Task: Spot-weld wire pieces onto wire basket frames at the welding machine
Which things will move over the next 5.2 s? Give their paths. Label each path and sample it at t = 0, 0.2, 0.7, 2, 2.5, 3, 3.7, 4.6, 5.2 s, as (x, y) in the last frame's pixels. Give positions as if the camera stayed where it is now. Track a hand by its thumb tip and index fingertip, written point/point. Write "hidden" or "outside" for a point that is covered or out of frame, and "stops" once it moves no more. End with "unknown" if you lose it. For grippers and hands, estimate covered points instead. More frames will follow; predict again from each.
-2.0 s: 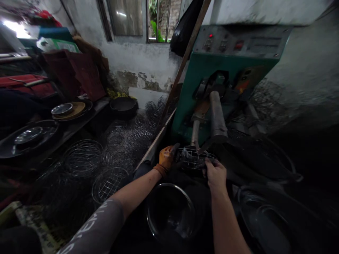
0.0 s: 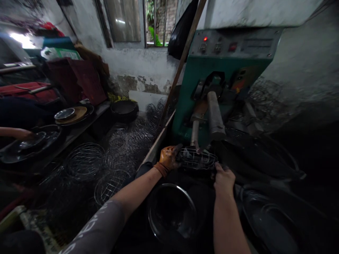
left hand: (183, 162)/(182, 146) (184, 162)/(183, 145) (185, 163)/(185, 146) (190, 163)/(190, 146) (176, 163)/(176, 146) (181, 162)/(180, 145) (186, 163)/(182, 143) (189, 163)/(188, 147) (192, 165)/(190, 144)
right hand: (214, 160)/(217, 165) (215, 160)/(218, 165) (214, 161)/(217, 167) (214, 163)/(218, 169) (190, 160)/(190, 159) (199, 160)/(199, 162) (203, 161)/(202, 164) (210, 162)/(209, 163) (211, 164)/(209, 164)

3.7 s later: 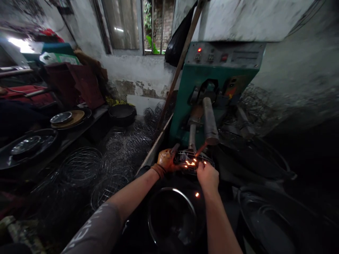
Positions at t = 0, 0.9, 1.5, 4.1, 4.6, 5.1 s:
left hand: (184, 166)/(180, 147) (187, 166)/(186, 150) (190, 167)/(188, 147) (188, 167)/(183, 150) (191, 168)/(186, 150) (180, 167)/(175, 147)
right hand: (201, 164)/(200, 166) (207, 165)/(207, 166) (208, 166)/(206, 167) unknown

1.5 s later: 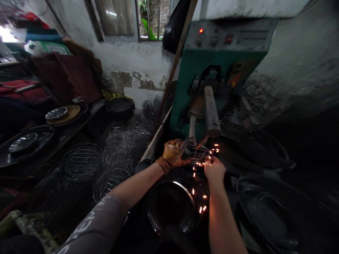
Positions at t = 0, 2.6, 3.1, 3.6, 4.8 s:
left hand: (190, 160)/(187, 140) (187, 160)/(183, 142) (191, 160)/(186, 142) (180, 160)/(175, 140) (186, 158)/(183, 142)

